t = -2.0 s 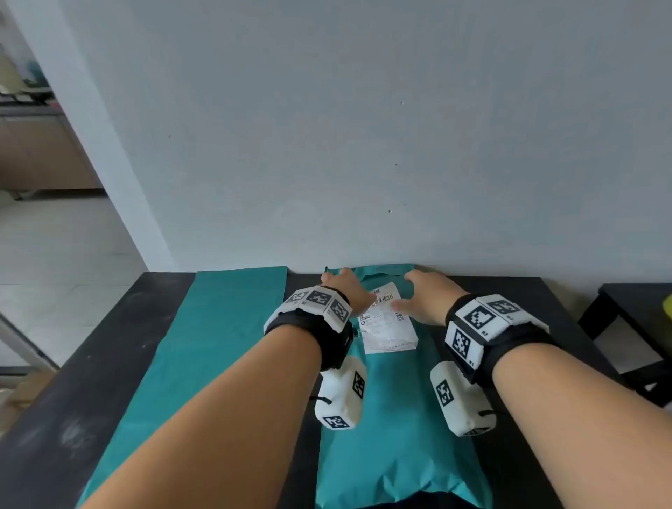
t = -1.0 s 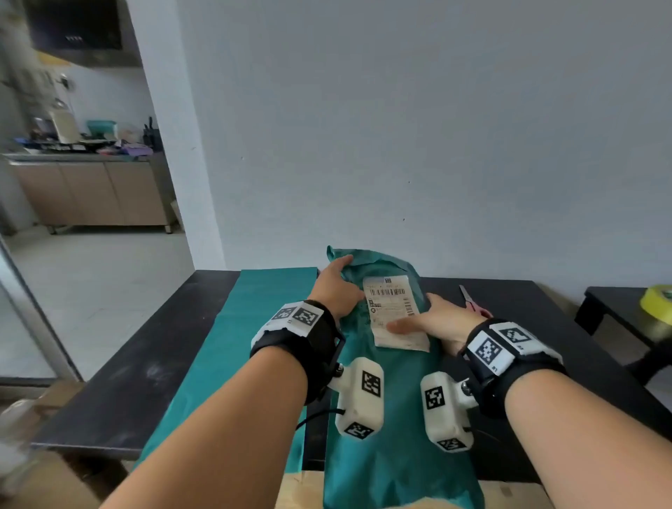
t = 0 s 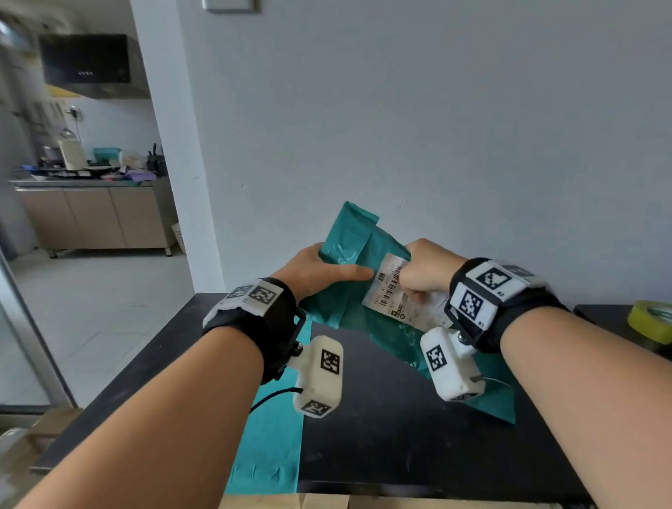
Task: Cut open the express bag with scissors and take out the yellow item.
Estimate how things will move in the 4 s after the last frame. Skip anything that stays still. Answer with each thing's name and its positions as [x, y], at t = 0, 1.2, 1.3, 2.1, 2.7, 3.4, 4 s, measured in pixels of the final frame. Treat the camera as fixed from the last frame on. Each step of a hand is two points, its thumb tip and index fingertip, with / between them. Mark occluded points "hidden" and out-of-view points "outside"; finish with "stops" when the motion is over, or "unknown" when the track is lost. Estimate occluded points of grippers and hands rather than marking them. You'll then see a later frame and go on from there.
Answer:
teal express bag with white label: [404, 315] [404, 316] [407, 318] [422, 343] [413, 345] stops
pink-handled scissors: hidden [459, 343] [463, 354] [471, 387] [442, 357] [404, 399] [386, 398]
left hand: [371, 274]/[356, 261] [364, 339]/[356, 334] [374, 350]/[361, 341] [359, 351]/[333, 341] [392, 371]/[365, 378] [356, 381]/[353, 380] [354, 373]/[350, 372]
right hand: [415, 288]/[400, 281] [465, 343]/[470, 348] [469, 356]/[471, 355] [474, 392]/[486, 383] [438, 384]/[437, 382] [390, 406]/[403, 427] [374, 402]/[385, 428]

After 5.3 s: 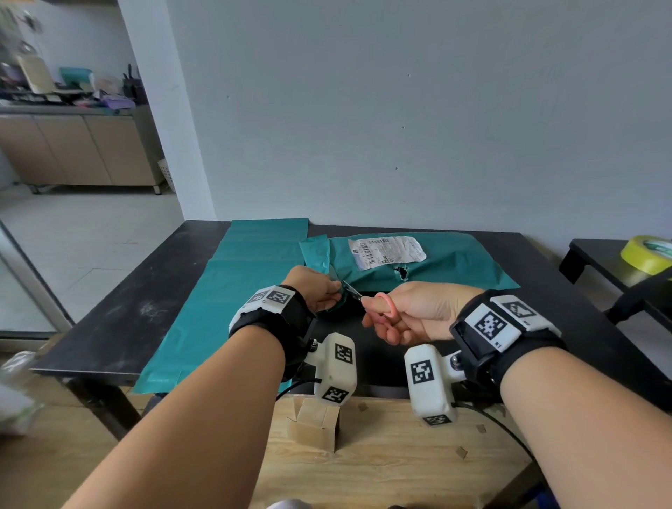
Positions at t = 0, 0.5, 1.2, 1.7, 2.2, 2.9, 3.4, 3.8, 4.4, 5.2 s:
pink-handled scissors: [372, 302] [377, 298] [366, 297] [365, 291] [367, 290] [365, 284] [359, 288] [355, 288] [350, 288] [340, 285]
left hand: [341, 285]/[338, 285] [334, 278]/[331, 279] [336, 279]/[336, 280] [335, 274]/[334, 275] [333, 269]/[335, 273] [330, 267]/[331, 270] [333, 272]/[330, 274] [331, 276]/[329, 278] [323, 285]/[326, 287] [313, 263]/[310, 263]
right hand: [357, 301]/[366, 325] [365, 291]/[368, 320] [352, 289]/[356, 318] [351, 287]/[355, 309] [353, 291]/[358, 309] [352, 279]/[354, 303] [345, 283]/[349, 307] [339, 285]/[345, 307] [334, 288]/[341, 309] [325, 281]/[328, 303]

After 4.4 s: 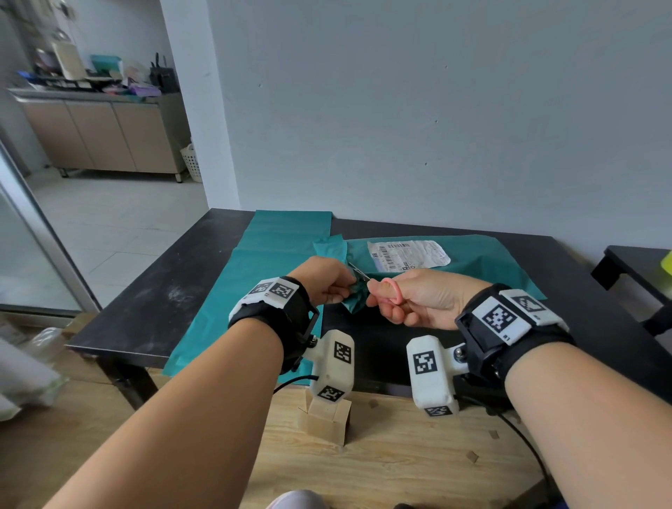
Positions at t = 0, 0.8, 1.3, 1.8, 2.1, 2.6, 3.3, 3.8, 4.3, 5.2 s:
pink-handled scissors: [378, 284] [369, 280] [371, 277] [377, 278] [369, 280] [359, 274] [353, 270] [355, 264] [354, 262] [357, 257]
left hand: [349, 279]/[352, 282] [339, 257]/[335, 257] [339, 244]/[333, 257] [341, 257]/[327, 260] [335, 261]/[330, 266] [337, 259]/[336, 263] [329, 250]/[330, 259] [328, 246]/[329, 252] [332, 248]/[334, 251] [336, 250]/[338, 248]
right hand: [363, 283]/[367, 305] [354, 276]/[355, 298] [355, 273]/[356, 295] [363, 274]/[361, 304] [355, 277]/[356, 305] [346, 274]/[348, 293] [342, 268]/[343, 286] [342, 261]/[340, 288] [345, 260]/[344, 279] [348, 252]/[345, 273]

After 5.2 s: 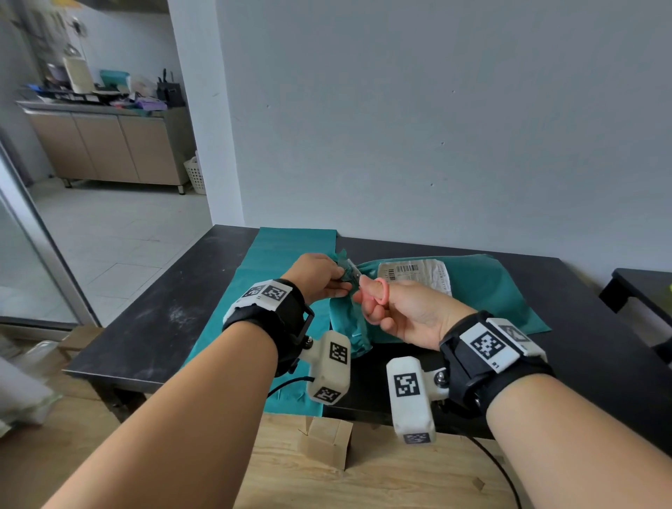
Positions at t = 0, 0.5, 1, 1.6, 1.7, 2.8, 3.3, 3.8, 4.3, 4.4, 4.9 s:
teal express bag with white label: [436, 287] [435, 274] [419, 289] [430, 294] [428, 294] [436, 283] [439, 273] [396, 271] [397, 265] [399, 264] [426, 241]
pink-handled scissors: [369, 284] [384, 277] [472, 264] [546, 323] [537, 326] [546, 325] stops
pack of yellow sticks in clear plastic: hidden hidden hidden hidden hidden hidden [353, 269] [371, 239] [388, 233] [393, 236] [404, 181]
left hand: [343, 272]/[345, 270] [326, 266]/[331, 263] [321, 252]/[333, 252] [331, 262]/[337, 271] [331, 263]/[338, 269] [318, 285]/[320, 278] [320, 260]/[329, 239] [327, 250]/[347, 229] [341, 235]/[361, 214] [342, 235]/[365, 215] [412, 210]/[334, 162]
right hand: [356, 277]/[353, 297] [373, 272]/[366, 288] [462, 279]/[460, 279] [529, 335]/[548, 339] [519, 336]/[539, 338] [347, 298]/[374, 277] [363, 279]/[390, 260] [381, 227]/[380, 217] [399, 225]/[379, 219] [399, 218]/[390, 221] [420, 125]/[426, 135]

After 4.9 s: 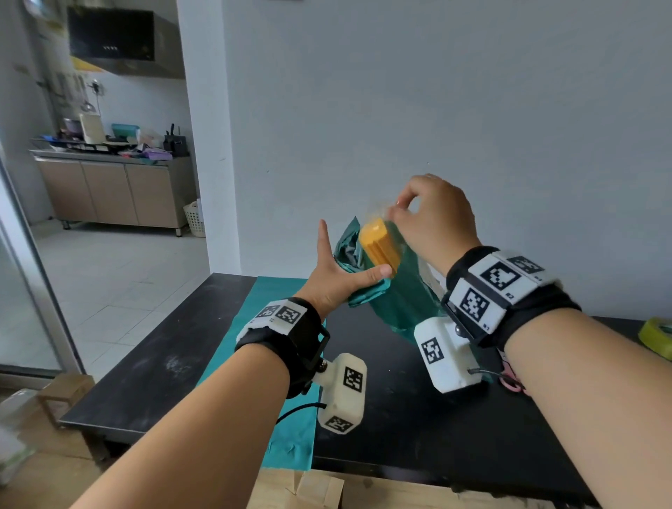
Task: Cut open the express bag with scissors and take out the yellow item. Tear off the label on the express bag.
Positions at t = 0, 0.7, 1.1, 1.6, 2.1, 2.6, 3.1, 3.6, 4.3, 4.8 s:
teal express bag with white label: [404, 296] [390, 311] [377, 302] [375, 303] [379, 313] [372, 303] [371, 299] [379, 292] [393, 361] [399, 389]
pack of yellow sticks in clear plastic: [381, 248] [373, 235] [383, 207] [405, 189] [454, 154] [476, 294] [471, 337] stops
left hand: [390, 270]/[324, 225] [395, 276]/[384, 252] [400, 271]/[375, 239] [396, 269]/[376, 235] [391, 292]/[378, 259] [366, 276]/[362, 262] [365, 273]/[358, 260] [330, 279]/[334, 278] [347, 270]/[335, 243] [392, 386]/[380, 340]
right hand: [394, 202]/[399, 210] [356, 246]/[375, 211] [378, 179]/[390, 163] [402, 181]/[406, 182] [432, 164]/[438, 154] [469, 270]/[465, 262] [460, 325]/[467, 325] [416, 296]/[418, 274] [405, 339]/[412, 328] [393, 390]/[396, 365]

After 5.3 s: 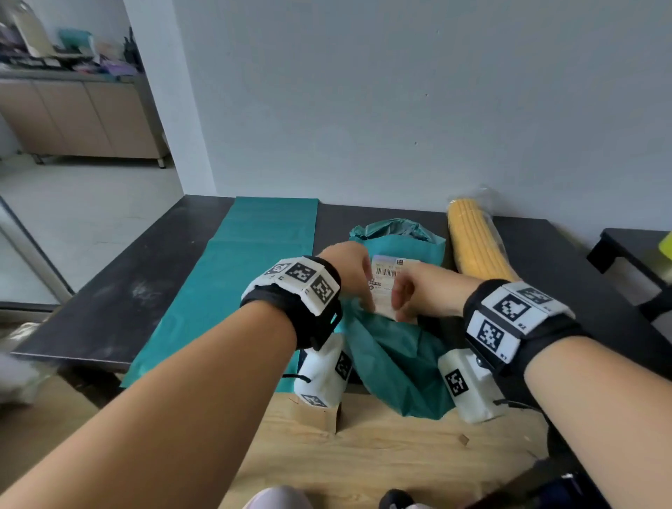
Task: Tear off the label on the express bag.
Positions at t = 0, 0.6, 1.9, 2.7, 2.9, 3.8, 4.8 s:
teal express bag with white label: [395, 323] [392, 331] stops
left hand: [375, 314]/[368, 281] [358, 330]/[366, 313] [375, 335]/[370, 308] [377, 337]/[376, 310] [375, 337]/[373, 306] [398, 345]/[371, 305] [384, 344]/[374, 291]
right hand: [396, 318]/[394, 310] [387, 325]/[396, 314] [400, 338]/[396, 334] [377, 321]/[378, 325] [377, 320]/[376, 323] [396, 323]/[401, 330] [378, 319]/[383, 314]

